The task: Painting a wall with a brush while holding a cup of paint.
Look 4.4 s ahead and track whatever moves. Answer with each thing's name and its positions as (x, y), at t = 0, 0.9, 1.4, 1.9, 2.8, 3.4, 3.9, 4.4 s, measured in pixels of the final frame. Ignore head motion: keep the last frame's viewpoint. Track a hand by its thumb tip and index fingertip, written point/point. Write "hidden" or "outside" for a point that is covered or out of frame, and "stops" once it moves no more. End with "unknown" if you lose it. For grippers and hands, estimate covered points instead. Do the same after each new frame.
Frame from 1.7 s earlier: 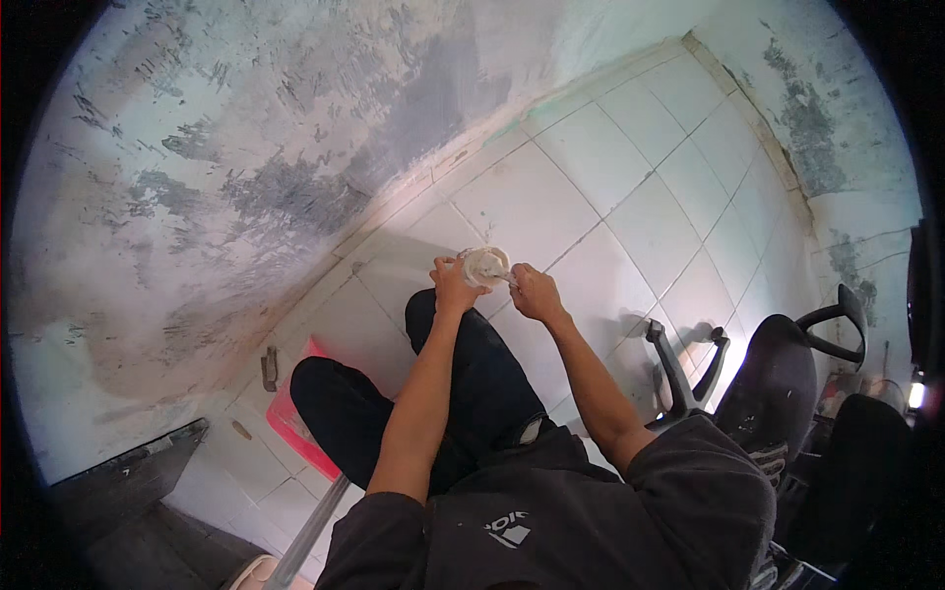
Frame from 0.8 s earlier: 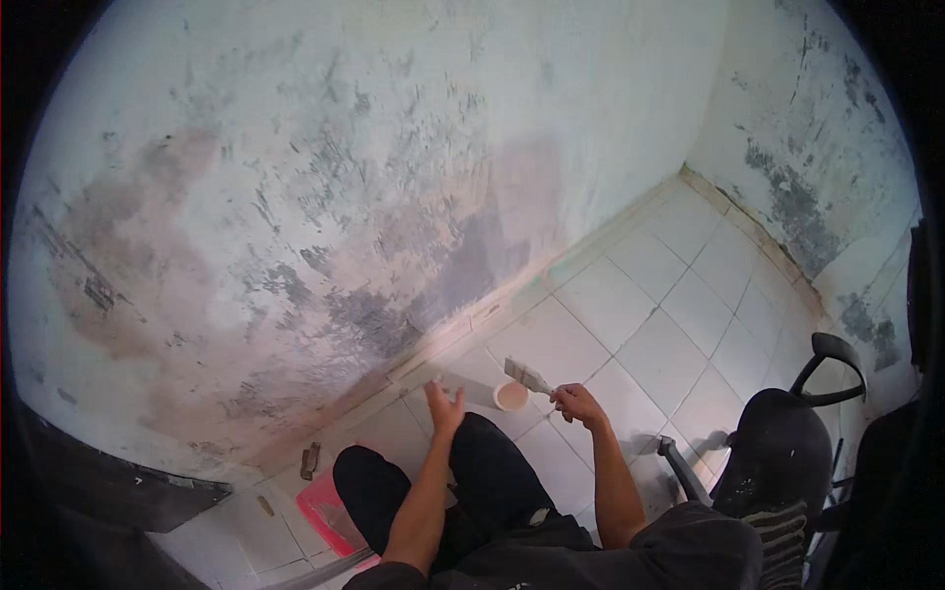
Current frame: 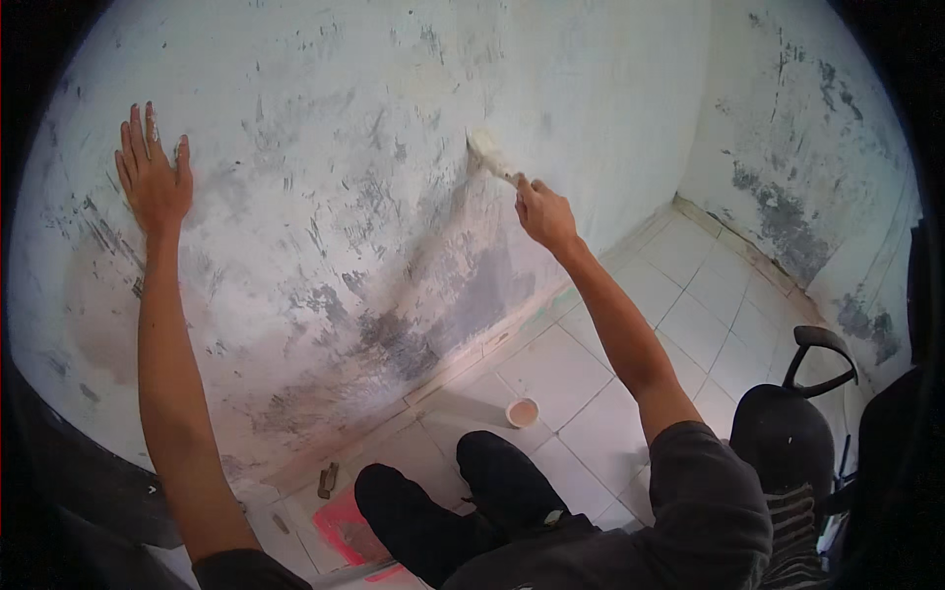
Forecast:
paintbrush: (496, 162) (508, 189) (511, 124) (513, 260) (508, 76) (495, 264) (482, 146) (476, 132)
left hand: (182, 129)/(154, 99) (180, 129)/(149, 103) (179, 129)/(145, 116) unknown
right hand: (522, 199)/(522, 176) (536, 206)/(536, 195) (539, 159)/(541, 140) (540, 269)/(540, 267) (539, 116)/(544, 103) (528, 272)/(527, 271) (510, 167)/(515, 166) (510, 167)/(510, 154)

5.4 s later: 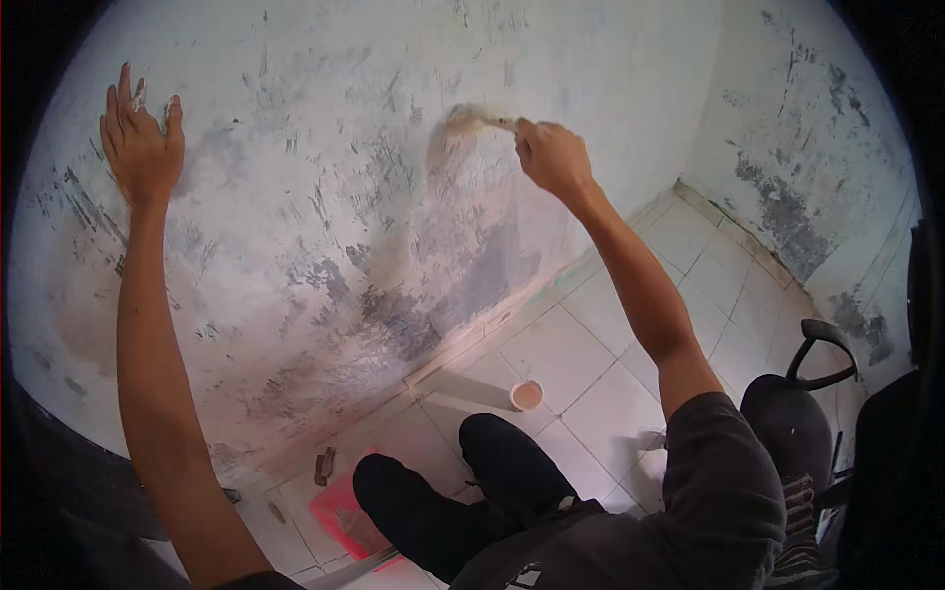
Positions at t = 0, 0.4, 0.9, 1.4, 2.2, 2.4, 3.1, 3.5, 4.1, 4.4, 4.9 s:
paintbrush: (490, 119) (500, 61) (483, 145) (489, 216) (491, 31) (474, 100) (476, 222) (466, 106) (487, 39) (480, 181) (526, 302)
right hand: (523, 143)/(527, 141) (535, 110)/(542, 102) (505, 185)/(509, 182) (541, 219)/(539, 222) (548, 67)/(546, 70) (515, 134)/(516, 140) (515, 229)/(513, 228) (521, 110)/(520, 110) (536, 67)/(536, 71) (515, 205)/(516, 209) (554, 315)/(558, 312)

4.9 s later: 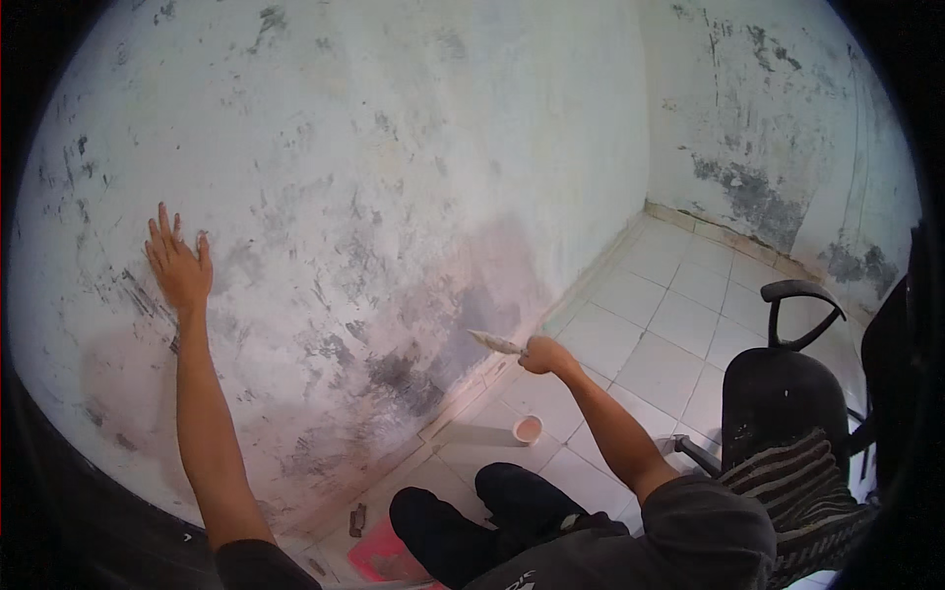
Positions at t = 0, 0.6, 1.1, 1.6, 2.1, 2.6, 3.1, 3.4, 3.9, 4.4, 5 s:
paintbrush: (501, 344) (545, 389) (542, 425) (542, 419) (535, 428) stops
left hand: (199, 228)/(171, 212) (455, 411)/(447, 404) (526, 455)/(499, 428) (535, 451)/(507, 422) (538, 453)/(517, 424) (534, 449)/(516, 425) (530, 450)/(514, 427) (534, 449)/(517, 428) (532, 448)/(513, 424) (534, 451)/(518, 425) (529, 456)/(507, 432)
right hand: (525, 350)/(531, 347) (560, 395)/(566, 400) (553, 425)/(563, 421) (552, 418)/(561, 413) (542, 427)/(550, 423) (541, 426)/(550, 423) (544, 424)/(557, 429) (547, 427)/(557, 432) (554, 430)/(557, 429) (552, 431)/(555, 426) (554, 435)/(563, 434)

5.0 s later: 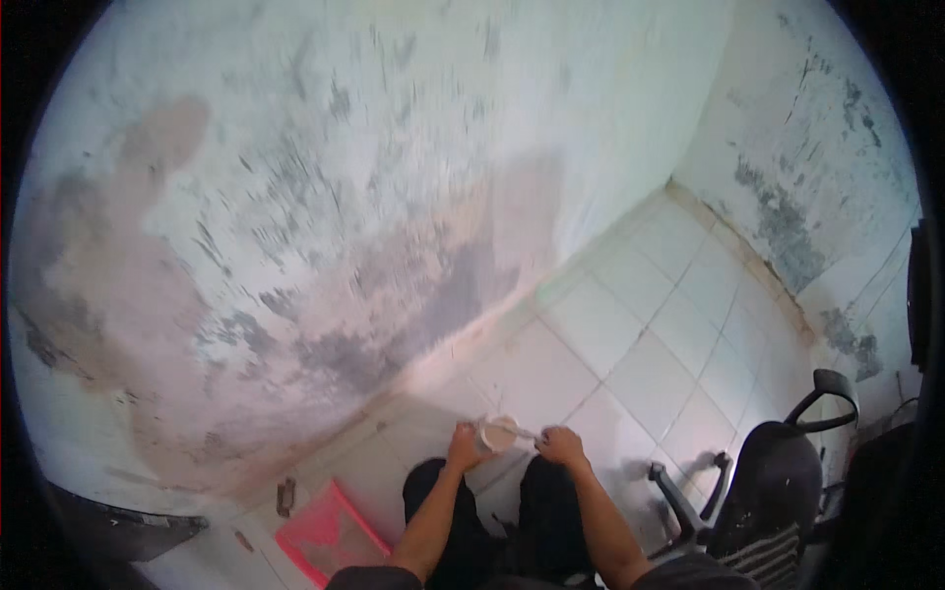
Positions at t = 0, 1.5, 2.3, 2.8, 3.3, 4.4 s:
paintbrush: (518, 432) outside outside outside outside (539, 93)
right hand: (536, 442)/(546, 440) (616, 34)/(608, 28) outside outside outside (608, 114)/(589, 110)

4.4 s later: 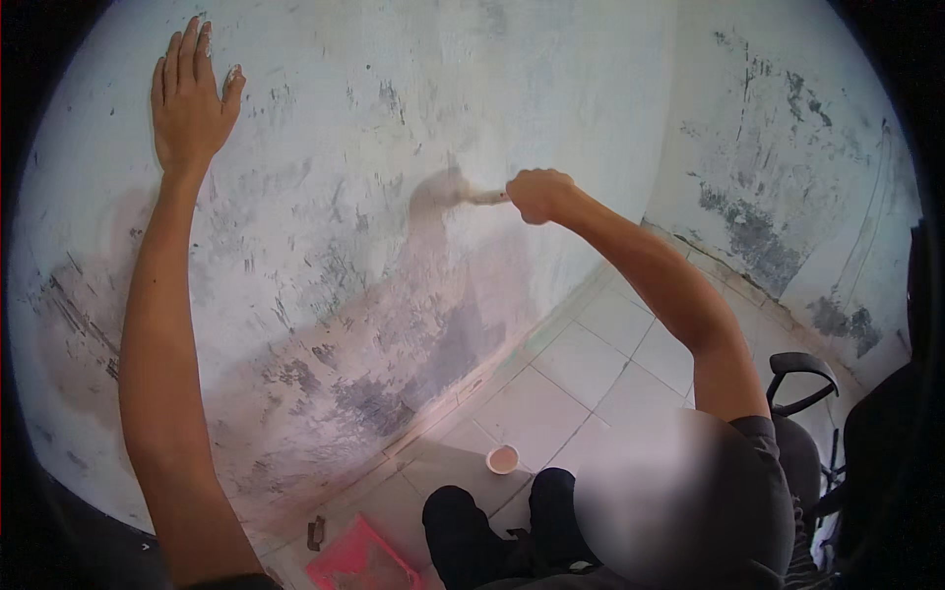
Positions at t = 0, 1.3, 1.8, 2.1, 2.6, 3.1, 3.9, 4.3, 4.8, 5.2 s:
paintbrush: (481, 195) (449, 167) (421, 77) (425, 108) (432, 157) (424, 121) (434, 145) (507, 392) (519, 457) (519, 459)
left hand: (232, 61)/(211, 22) (242, 54)/(219, 14) (241, 67)/(213, 16) (235, 59)/(211, 19) (239, 57)/(215, 15) (234, 63)/(211, 23) (237, 59)/(212, 19) (282, 205)/(285, 180) (488, 476)/(470, 454) (511, 485)/(486, 456)
right hand: (531, 201)/(520, 200) (493, 178)/(492, 180) (478, 93)/(468, 86) (468, 9)/(464, 9) (477, 179)/(476, 183) (485, 137)/(474, 130) (480, 172)/(481, 176) (532, 411)/(531, 411) (535, 463)/(543, 467) (527, 463)/(539, 462)

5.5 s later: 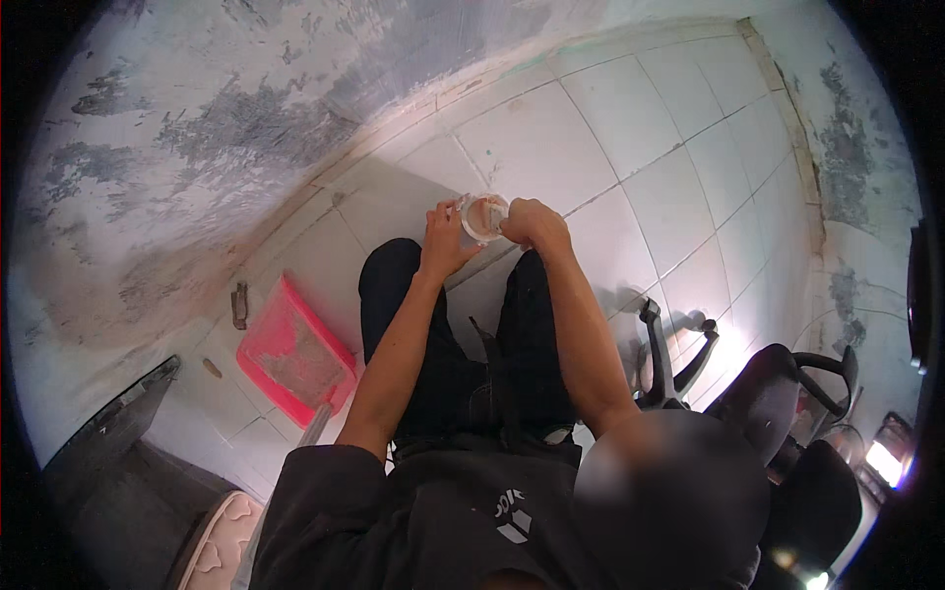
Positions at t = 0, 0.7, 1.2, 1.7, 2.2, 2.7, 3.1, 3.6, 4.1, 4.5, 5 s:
paintbrush: (498, 217) (491, 214) (494, 216) (498, 219) (503, 223) (503, 224) (498, 227) (500, 223) (533, 196) hidden hidden
plastic cup of paint: (481, 218) (480, 218) (480, 218) (482, 218) (484, 218) (483, 218) (481, 220) (481, 216) (510, 324) stops
left hand: (484, 247)/(463, 198) (485, 245)/(461, 196) (484, 245)/(465, 197) (483, 245)/(466, 196) (484, 245)/(466, 192) (485, 245)/(463, 199) (479, 244)/(461, 203) (479, 238)/(455, 189) (273, 130)/(212, 94) unknown
right hand: (512, 226)/(518, 229) (504, 216)/(513, 227) (511, 213)/(516, 223) (514, 221)/(523, 238) (522, 230)/(531, 240) (521, 239)/(530, 232) (506, 243)/(513, 234) (512, 236)/(526, 237) (562, 224)/(546, 233) unknown

